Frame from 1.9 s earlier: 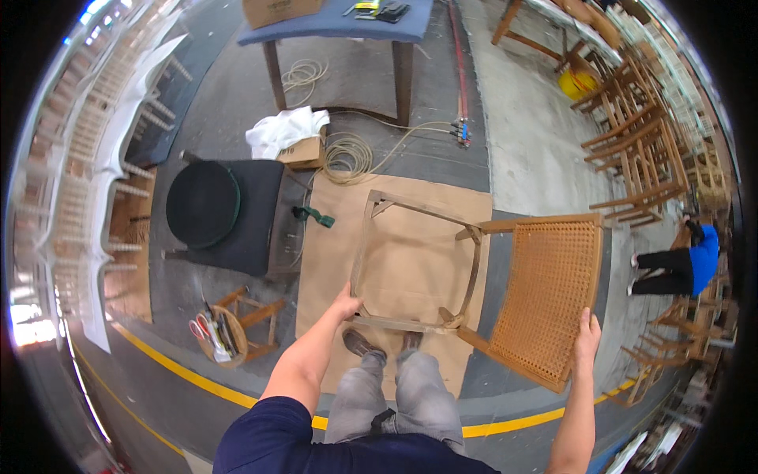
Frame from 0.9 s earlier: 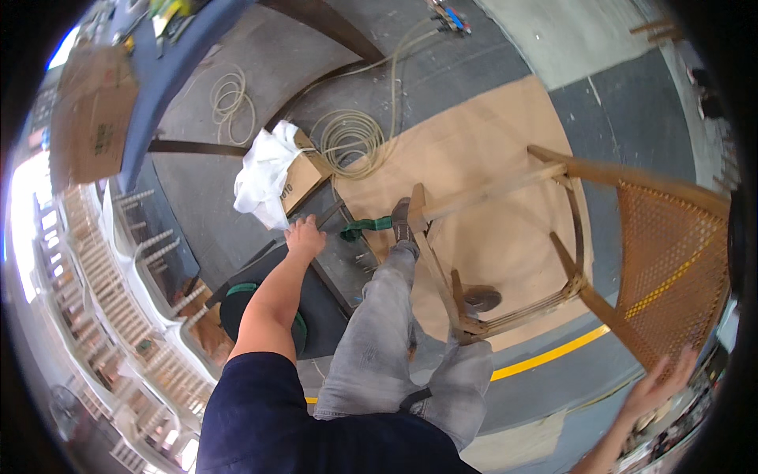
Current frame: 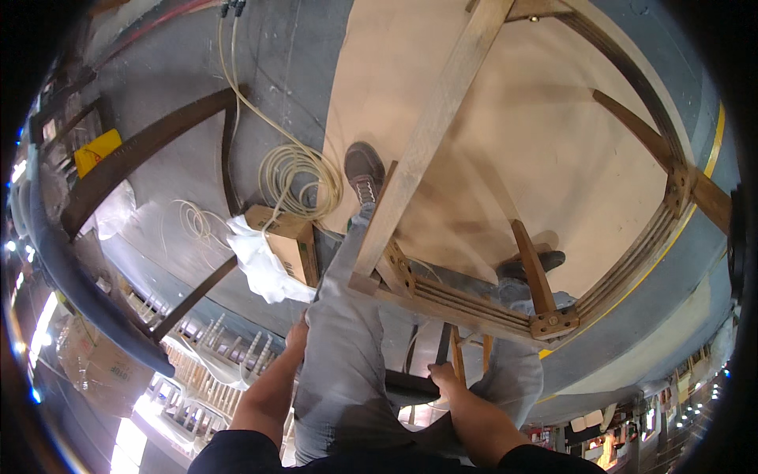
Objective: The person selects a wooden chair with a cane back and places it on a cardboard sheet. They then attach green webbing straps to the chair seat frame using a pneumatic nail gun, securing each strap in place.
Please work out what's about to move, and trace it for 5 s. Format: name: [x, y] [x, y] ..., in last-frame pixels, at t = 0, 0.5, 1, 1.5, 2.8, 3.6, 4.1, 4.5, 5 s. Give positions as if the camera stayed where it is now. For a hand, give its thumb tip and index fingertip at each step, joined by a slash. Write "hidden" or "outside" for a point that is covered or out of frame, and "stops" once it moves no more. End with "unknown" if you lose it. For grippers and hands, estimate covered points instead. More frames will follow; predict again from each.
wooden cane-back chair frame: [592, 130] [592, 130] [592, 130] [592, 130] [636, 68] [655, 135] stops
dark padded work seat: [397, 385] [390, 359] [397, 332] hidden [400, 389] stops
round wooden stool: [471, 353] [471, 353] [471, 353] [471, 353] [471, 353] [472, 350] [499, 350] [521, 330] [524, 335]
left hand: [312, 314]/[303, 300] [310, 306]/[296, 286] [328, 300]/[316, 285] [305, 285]/[315, 275] [413, 186]/[407, 134] [486, 384]/[489, 372] [514, 380]/[525, 368] [537, 357]/[550, 343] [492, 423]/[506, 425]
right hand: [419, 362]/[423, 365] [428, 350]/[432, 351] [443, 329]/[445, 325] [485, 280]/[489, 266] [498, 423]/[502, 420] [486, 397]/[483, 386] [511, 399]/[509, 388] [535, 383]/[531, 371] [535, 394]/[535, 391]

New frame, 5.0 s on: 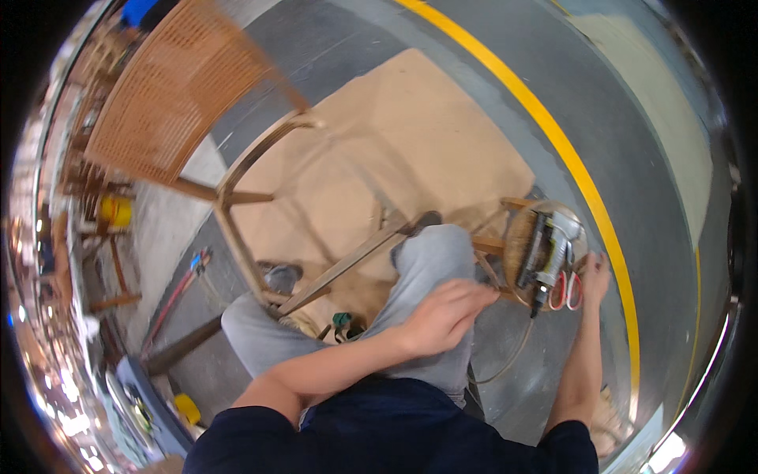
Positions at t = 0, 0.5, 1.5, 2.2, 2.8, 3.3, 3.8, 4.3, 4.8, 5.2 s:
round wooden stool: [531, 251] [539, 235] stops
green webbing strap: [343, 324] [343, 324] [343, 324] [334, 314] [327, 324] [273, 322] [285, 332] [273, 348] [259, 332] [240, 333]
left hand: [473, 307]/[491, 289] [221, 370]/[220, 361] [238, 321]/[227, 313] [233, 311]/[229, 313] [245, 315]/[234, 304] [319, 357]/[326, 353] [276, 364]/[272, 355] [282, 327]/[281, 319] [282, 301]/[288, 299] [267, 297]/[269, 292]
right hand: [593, 251]/[602, 252] [481, 237]/[484, 217] [401, 311]/[406, 310] [338, 317]/[339, 316] [358, 331]/[355, 325] [358, 153]/[376, 140] [366, 290]/[353, 278] [317, 323]/[318, 319] [292, 295]/[284, 278] [274, 295]/[270, 287]

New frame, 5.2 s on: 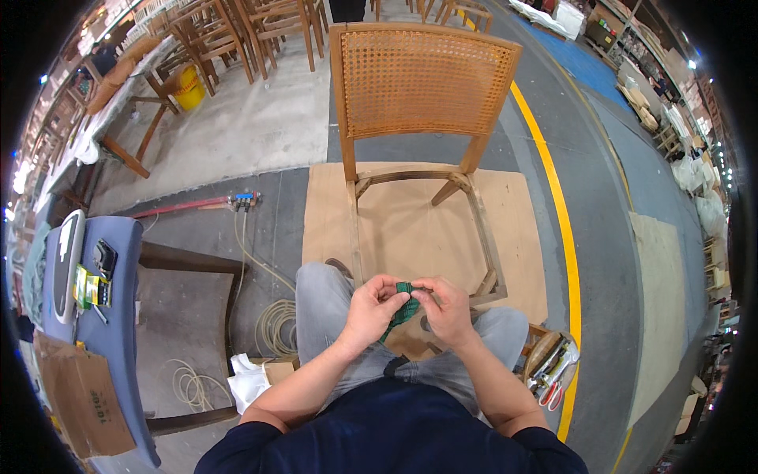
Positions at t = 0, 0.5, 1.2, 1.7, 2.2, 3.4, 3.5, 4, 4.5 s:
grey pneumatic nail gun: [554, 365] [554, 365] [554, 365] [554, 365] [554, 365] [561, 229] [490, 203] [401, 188] [396, 189]
green webbing strap: [404, 307] [376, 243] [371, 211] [384, 215] [391, 247] [382, 239] [378, 239] [370, 229] [369, 229]
left hand: [403, 290]/[404, 287] [393, 244]/[389, 242] [370, 202]/[357, 187] [384, 199]/[378, 185] [370, 187]/[365, 170] [377, 196]/[372, 181] stops
right hand: [417, 293]/[417, 284] [405, 241]/[404, 238] [376, 183]/[378, 182] [384, 181]/[385, 178] [555, 327]/[556, 327] [556, 216]/[559, 224] [482, 188]/[487, 196] [385, 173]/[389, 181] [380, 178]/[387, 188]

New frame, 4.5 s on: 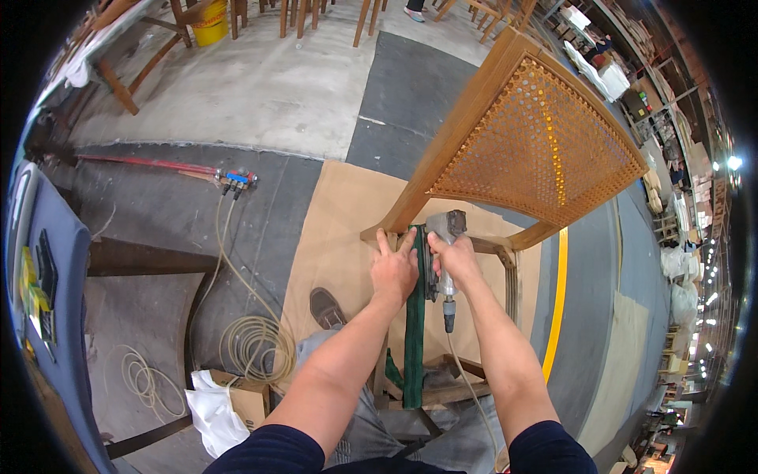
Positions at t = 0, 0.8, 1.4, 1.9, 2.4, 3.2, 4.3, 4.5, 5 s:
grey pneumatic nail gun: [443, 252] [435, 253] [457, 263] [555, 441] [521, 452] [515, 449] [520, 453] stops
green webbing strap: [415, 320] [414, 323] [419, 320] [413, 324] [409, 335] [414, 326] [420, 314] [410, 303] [414, 279]
left hand: [412, 253]/[411, 230] [407, 252]/[409, 241] [409, 252]/[410, 240] [414, 291]/[418, 272] [413, 373]/[423, 383] [421, 382]/[421, 385] [404, 380]/[396, 370] [403, 357]/[388, 328] [420, 356]/[436, 329]
right hand: [428, 233]/[430, 246] [419, 238]/[424, 248] [442, 244]/[445, 253] [569, 421]/[564, 422] [539, 446]/[528, 447] [514, 452]/[516, 454] [410, 353]/[404, 361] [399, 364]/[394, 374] [400, 353]/[402, 357]

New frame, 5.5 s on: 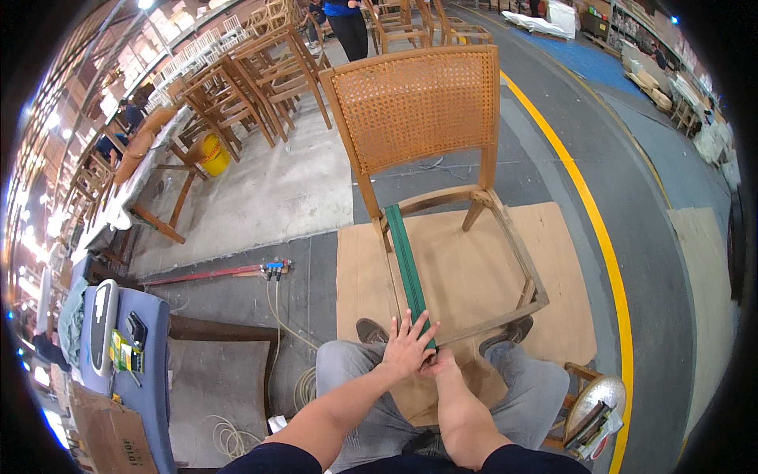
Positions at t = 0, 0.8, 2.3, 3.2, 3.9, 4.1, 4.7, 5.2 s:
grey pneumatic nail gun: [596, 429] [596, 429] [596, 429] [602, 436] [458, 367] [458, 364] [450, 368] [489, 383]
green webbing strap: [410, 275] [406, 299] [413, 286] [419, 285] [441, 283] [440, 280] [441, 278] [431, 291]
left hand: [436, 351]/[442, 320] [385, 318]/[391, 316] [406, 311]/[414, 312] [418, 327]/[424, 328] [431, 332]/[435, 332] [432, 331]/[436, 331] [432, 331]/[436, 330] [405, 339]/[406, 337]
right hand: [439, 333]/[427, 334] [430, 348]/[426, 356] [544, 365]/[537, 371] [608, 433]/[615, 428] [447, 360]/[453, 361] [443, 359]/[453, 360] [433, 364]/[443, 362] [481, 376]/[482, 375]

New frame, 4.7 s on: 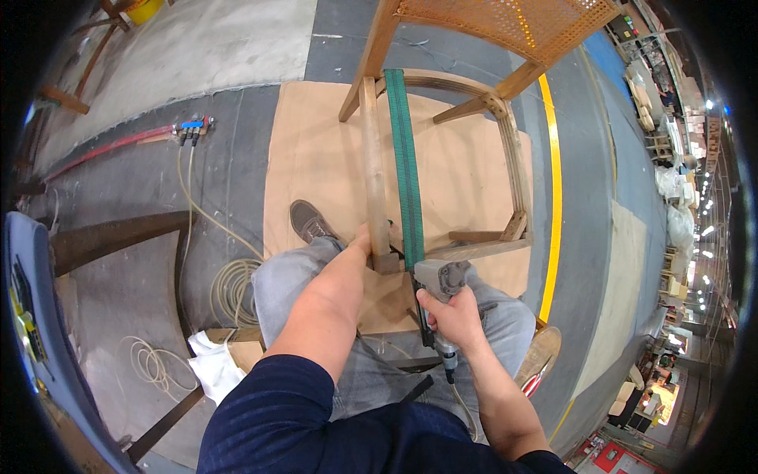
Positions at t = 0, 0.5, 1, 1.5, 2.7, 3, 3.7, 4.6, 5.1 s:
grey pneumatic nail gun: [438, 301] [489, 329] [493, 332] [473, 314] [435, 296] [529, 319] [531, 353] [537, 350] hidden
red-and-white handled scissors: [534, 382] [534, 382] [534, 382] [534, 382] [534, 382] [534, 382] [534, 382] [523, 351] [510, 320]
green webbing strap: [406, 172] [391, 184] [391, 174] [403, 190] [402, 182] [398, 180] [392, 202] [373, 216] [392, 210]
left hand: [385, 233]/[386, 231] [352, 239]/[351, 235] [410, 272]/[392, 256] [414, 254]/[411, 262] [409, 223]/[416, 233] [414, 234]/[412, 241] [393, 229]/[399, 249] [380, 278]/[387, 281] [391, 254]/[398, 262]
right hand: [419, 294]/[426, 289] [484, 322]/[481, 318] [491, 327]/[488, 322] [463, 306]/[463, 306] [418, 286]/[424, 286] [531, 307]/[526, 309] [548, 341]/[537, 340] [549, 366]/[552, 367] [496, 318]/[511, 294]

